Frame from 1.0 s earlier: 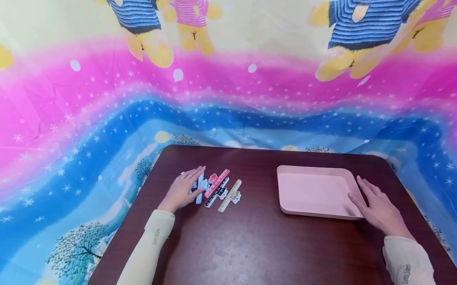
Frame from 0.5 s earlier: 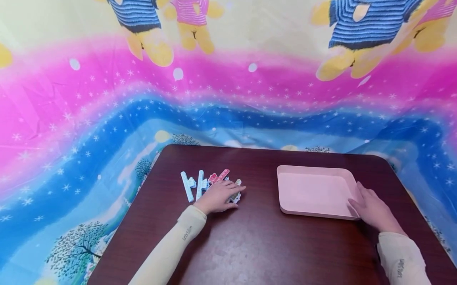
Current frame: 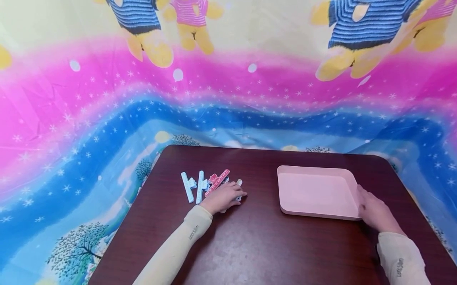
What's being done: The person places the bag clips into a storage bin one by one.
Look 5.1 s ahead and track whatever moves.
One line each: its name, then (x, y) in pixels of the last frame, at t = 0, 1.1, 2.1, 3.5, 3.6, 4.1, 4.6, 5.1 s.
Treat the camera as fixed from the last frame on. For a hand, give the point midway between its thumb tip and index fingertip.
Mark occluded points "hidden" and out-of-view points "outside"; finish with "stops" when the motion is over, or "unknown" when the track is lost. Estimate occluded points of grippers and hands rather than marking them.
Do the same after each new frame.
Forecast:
pink plastic tray: (318, 192) (307, 191) (293, 192) (283, 192) stops
beige patterned bag clip: (235, 193) (245, 181) (245, 174) (280, 176) (282, 176) (292, 177) (296, 179) (298, 182)
left hand: (246, 200) (245, 179) (245, 170) (278, 173) (280, 173) (290, 174) (294, 176) (296, 179)
right hand: (364, 195) (350, 195) (335, 196) (322, 196) stops

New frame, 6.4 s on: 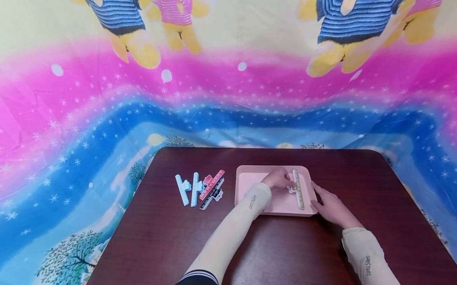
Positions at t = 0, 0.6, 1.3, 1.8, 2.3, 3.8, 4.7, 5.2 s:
red patterned bag clip: (212, 184) (212, 184) (212, 184) (212, 184) (212, 184) (236, 177) (270, 184) (285, 188)
left hand: (295, 187) (297, 191) (300, 192) (267, 165) (213, 177) (237, 178) (269, 188) (284, 190)

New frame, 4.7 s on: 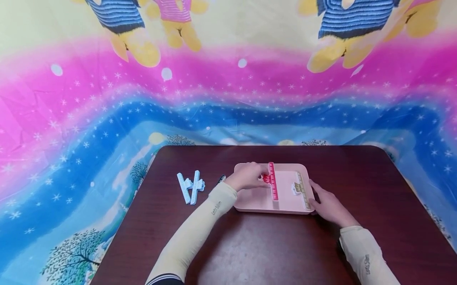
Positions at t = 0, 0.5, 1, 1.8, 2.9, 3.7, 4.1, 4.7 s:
red patterned bag clip: (272, 181) (287, 185) (287, 187) stops
black patterned bag clip: (222, 179) (222, 179) (222, 179) (222, 179) (222, 179) (218, 191) (220, 192) (221, 182)
left hand: (271, 185) (286, 187) (286, 190) (286, 191) (279, 181) (225, 194) (226, 194) (225, 185)

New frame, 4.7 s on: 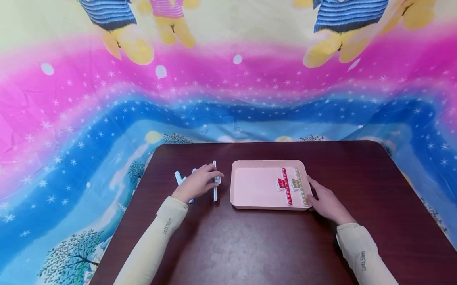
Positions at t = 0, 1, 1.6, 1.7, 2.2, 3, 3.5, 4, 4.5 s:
black patterned bag clip: (216, 181) (223, 175) (218, 175) (217, 174) (220, 175) (243, 175) (261, 175) (271, 175) (272, 179)
left hand: (223, 183) (221, 176) (219, 173) (219, 172) (222, 175) (244, 173) (264, 174) (273, 174) (273, 178)

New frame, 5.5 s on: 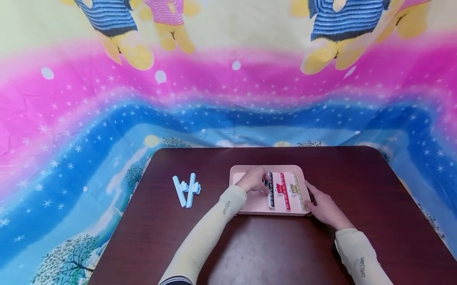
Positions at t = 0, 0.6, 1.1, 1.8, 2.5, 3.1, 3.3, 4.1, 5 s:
pale mint bag clip: (191, 190) (191, 190) (191, 190) (191, 190) (191, 190) (191, 191) (194, 192) (211, 176) (208, 176)
left hand: (272, 188) (271, 189) (270, 190) (271, 190) (232, 173) (200, 190) (203, 189) (210, 177) (208, 172)

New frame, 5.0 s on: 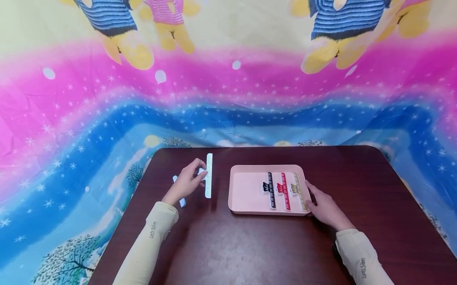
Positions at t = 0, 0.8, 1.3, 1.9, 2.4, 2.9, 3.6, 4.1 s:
pale mint bag clip: (208, 176) (217, 176) (229, 181) (243, 185) (251, 186) (254, 186) stops
left hand: (208, 172) (217, 175) (230, 183) (245, 185) (252, 186) (255, 188) stops

